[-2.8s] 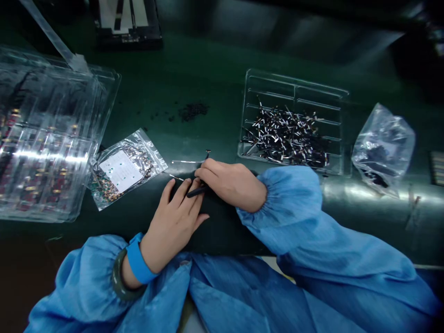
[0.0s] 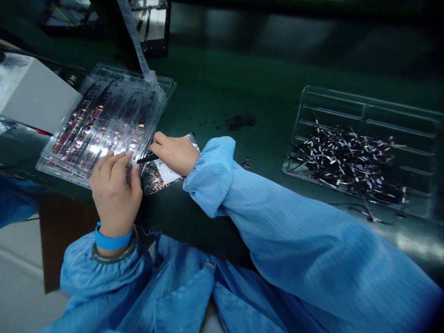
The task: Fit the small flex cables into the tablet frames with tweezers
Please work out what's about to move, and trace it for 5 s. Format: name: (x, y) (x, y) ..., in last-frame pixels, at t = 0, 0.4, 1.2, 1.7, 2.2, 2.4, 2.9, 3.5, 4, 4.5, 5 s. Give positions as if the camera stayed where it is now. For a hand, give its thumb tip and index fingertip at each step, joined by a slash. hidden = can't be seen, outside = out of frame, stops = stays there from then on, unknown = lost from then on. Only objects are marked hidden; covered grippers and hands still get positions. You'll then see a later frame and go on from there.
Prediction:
black tweezers: (150, 158) (181, 172) (263, 190) (258, 188) (267, 178) (283, 175) (281, 174) (266, 120) (258, 129) (252, 123) (260, 144)
small parts bag with white label: (165, 170) (178, 168) (195, 164) stops
thin black and silver flex cable: hidden hidden (240, 183) (247, 182) (250, 177) (257, 175) (254, 179) (253, 183) stops
left hand: (138, 168)/(135, 155) (142, 171)/(141, 155) (229, 189)/(229, 177) (239, 182)/(239, 180) (249, 188)/(247, 184) (250, 186)/(249, 176) (254, 188)/(248, 186) (246, 187)/(246, 182) (245, 186)/(250, 176) (244, 187)/(249, 179) (245, 190)/(251, 179)
right hand: (157, 150)/(154, 153) (196, 155)/(191, 167) (262, 180)/(252, 172) (257, 182)/(249, 178) (260, 182)/(256, 179) (268, 182)/(266, 182) (265, 182)/(265, 184) (262, 130)/(259, 127) (260, 134)/(255, 131) (254, 127)/(252, 124) (261, 143)/(255, 140)

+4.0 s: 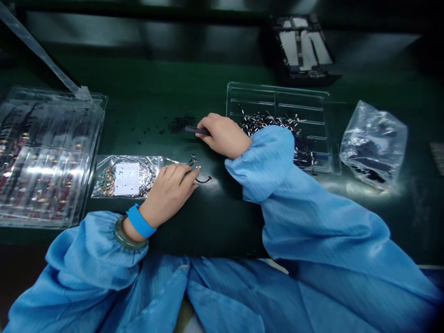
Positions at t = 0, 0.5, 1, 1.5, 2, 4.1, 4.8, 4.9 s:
black tweezers: (198, 130) (193, 125) (202, 143) (209, 165) (209, 188) hidden (355, 166) (401, 187)
thin black and silver flex cable: (199, 180) (201, 180) (201, 181) (201, 179) (202, 176) (195, 170) stops
black tablet frame with silver panel: (303, 47) (303, 47) (303, 47) (303, 47) (303, 47) (210, 7) (196, 165) (204, 199)
black foam pad: hidden hidden hidden hidden hidden (206, 67) (247, 145) (273, 202)
left hand: (195, 185)/(197, 174) (194, 186)/(198, 176) (195, 187)/(199, 177) (198, 194)/(202, 183) (199, 197)/(198, 189) (187, 182)/(195, 174) (148, 186)/(152, 158) (151, 185)/(161, 165)
right hand: (200, 134)/(197, 132) (195, 129)/(194, 126) (202, 142)/(199, 140) (207, 163)/(203, 161) (206, 176)/(200, 171) (230, 5)/(221, 35) (317, 166)/(297, 172) outside/(386, 176)

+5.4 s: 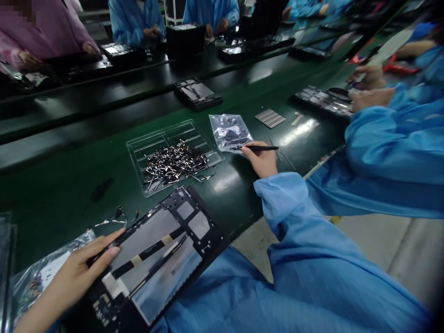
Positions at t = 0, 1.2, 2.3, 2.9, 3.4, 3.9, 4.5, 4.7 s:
black tweezers: (258, 148) (165, 199) (160, 202) (159, 199) (161, 198) (161, 204) (141, 210) (135, 221)
black tablet frame with silver panel: (149, 259) (160, 265) (160, 266) stops
black flex cable with connector: hidden hidden hidden hidden outside (1, 294) (126, 242) (128, 220)
left hand: (119, 247)/(123, 231) (161, 232)/(153, 222) (98, 261)/(91, 260) outside outside unknown
right hand: (241, 149)/(246, 147) (148, 213)/(157, 208) (143, 218)/(150, 217) (140, 215)/(155, 208) (143, 217)/(156, 212) (147, 210)/(154, 216) (116, 227)/(118, 234) (115, 239)/(120, 242)

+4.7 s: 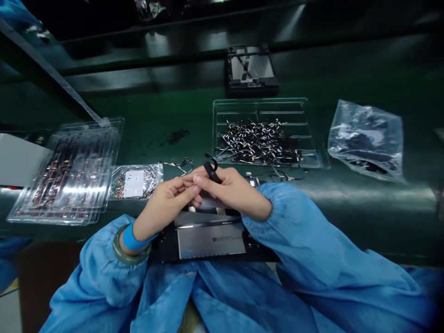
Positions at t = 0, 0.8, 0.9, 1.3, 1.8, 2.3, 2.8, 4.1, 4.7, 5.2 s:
black tweezers: (212, 173) (205, 209) (214, 211) (246, 184) (236, 167) (246, 191) hidden hidden hidden hidden
black flex cable with connector: (206, 169) (200, 184) (201, 185) (185, 173) (205, 174) (230, 180) (214, 187) (215, 187) (216, 186) (220, 186)
left hand: (203, 187)/(202, 189) (200, 188)/(203, 183) (202, 186)/(204, 183) (190, 186)/(189, 186) (203, 190)/(204, 191) unknown
right hand: (193, 178)/(190, 182) (204, 188)/(198, 186) (207, 187)/(199, 184) (226, 172)/(215, 170) (206, 165)/(200, 165) (234, 178)/(225, 172) (218, 195)/(212, 189) (231, 195)/(224, 191) (233, 200)/(227, 194) (248, 197)/(230, 189)

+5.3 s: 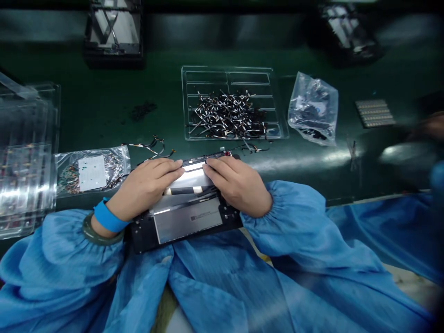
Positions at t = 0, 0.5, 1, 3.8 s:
black tweezers: hidden (256, 183) (269, 195) (216, 153)
black tablet frame with silver panel: (186, 203) (186, 200) (98, 136) (103, 17)
black foam pad: hidden hidden (203, 198) (115, 45)
left hand: (169, 179)/(184, 173) (177, 165)/(170, 162) (172, 161)/(172, 186) unknown
right hand: (215, 175)/(202, 169) (243, 178)/(243, 176) (255, 205)/(234, 180) (209, 152)/(204, 149)

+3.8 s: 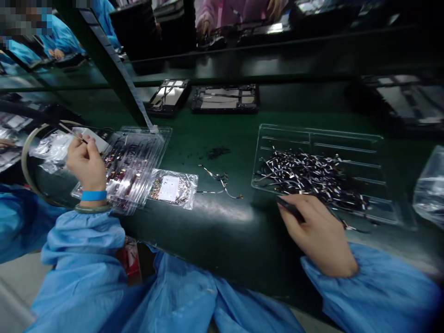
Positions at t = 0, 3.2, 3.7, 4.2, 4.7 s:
black tweezers: (291, 209) outside outside outside (329, 216)
black flex cable with hooked end: hidden hidden hidden (218, 187) (260, 203)
right hand: (282, 205)/(276, 199) outside outside outside (308, 210)/(301, 213)

